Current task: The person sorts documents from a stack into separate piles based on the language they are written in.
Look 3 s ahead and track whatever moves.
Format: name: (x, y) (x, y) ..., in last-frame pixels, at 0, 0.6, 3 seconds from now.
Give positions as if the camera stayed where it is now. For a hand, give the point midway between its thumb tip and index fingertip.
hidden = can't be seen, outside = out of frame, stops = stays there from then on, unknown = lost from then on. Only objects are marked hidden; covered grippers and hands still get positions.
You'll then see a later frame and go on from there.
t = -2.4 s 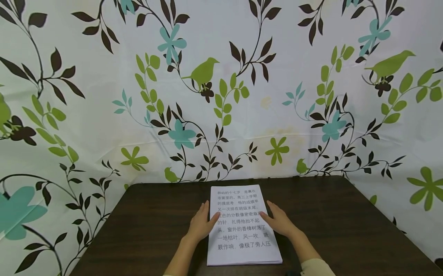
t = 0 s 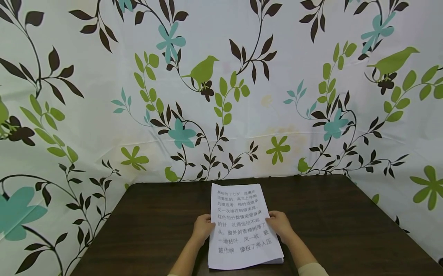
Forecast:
white sheet with Chinese text: (242, 225) (241, 221) (313, 212)
left hand: (212, 225) (212, 223) (282, 214)

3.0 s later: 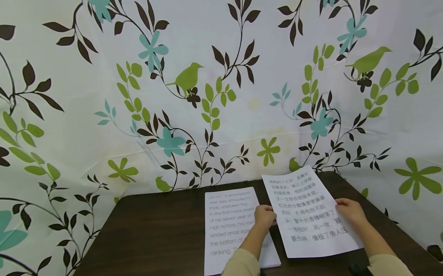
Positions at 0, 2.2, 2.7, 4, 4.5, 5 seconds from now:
white sheet with Chinese text: (307, 212) (307, 221) stops
left hand: (276, 216) (262, 215) (240, 205) (196, 215) (200, 222) (201, 222)

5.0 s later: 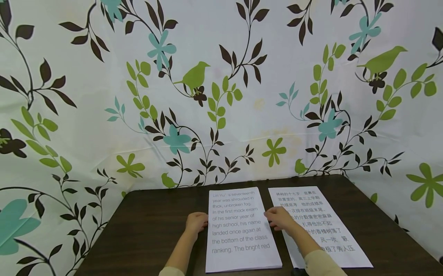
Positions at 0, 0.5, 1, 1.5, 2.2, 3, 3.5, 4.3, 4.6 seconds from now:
white sheet with English text: (239, 226) (237, 227) (236, 227) (225, 218) (202, 214) (169, 217) (163, 222) (168, 231) (167, 231)
left hand: (204, 219) (204, 219) (206, 227) (194, 221) (168, 215) (133, 218) (127, 225) (133, 232) (131, 234)
right hand: (265, 218) (264, 215) (263, 223) (253, 217) (228, 209) (196, 215) (190, 225) (193, 233) (193, 233)

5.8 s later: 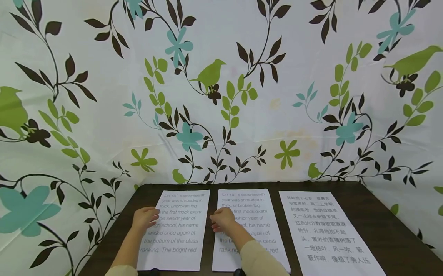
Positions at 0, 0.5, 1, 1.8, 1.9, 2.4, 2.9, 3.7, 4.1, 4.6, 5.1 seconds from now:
left hand: (152, 212) (171, 207) (184, 205) (202, 207) (204, 208) (210, 215) (213, 219) (214, 218) (214, 216) (216, 223) (213, 222)
right hand: (210, 219) (228, 210) (244, 206) (268, 207) (270, 209) (277, 214) (277, 217) (275, 214) (274, 213) (274, 223) (273, 221)

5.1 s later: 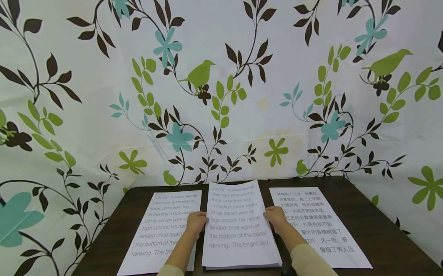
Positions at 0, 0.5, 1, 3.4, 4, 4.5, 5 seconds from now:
white sheet with English text: (237, 221) (228, 213) (215, 210) (167, 220) (168, 227) stops
left hand: (206, 221) (196, 214) (182, 209) (130, 218) (134, 225) stops
right hand: (264, 217) (256, 207) (243, 201) (194, 220) (193, 224) stops

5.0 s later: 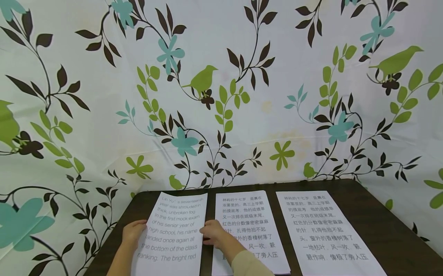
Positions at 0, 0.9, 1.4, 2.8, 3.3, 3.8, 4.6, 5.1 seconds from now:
white sheet with Chinese text: (246, 230) (246, 230) (246, 230) (246, 230) (246, 230) (246, 230) (241, 235) (239, 235)
left hand: (138, 227) (141, 221) (152, 218) (192, 215) (203, 220) (209, 223) stops
right hand: (197, 232) (205, 223) (217, 216) (258, 206) (270, 212) (271, 217) stops

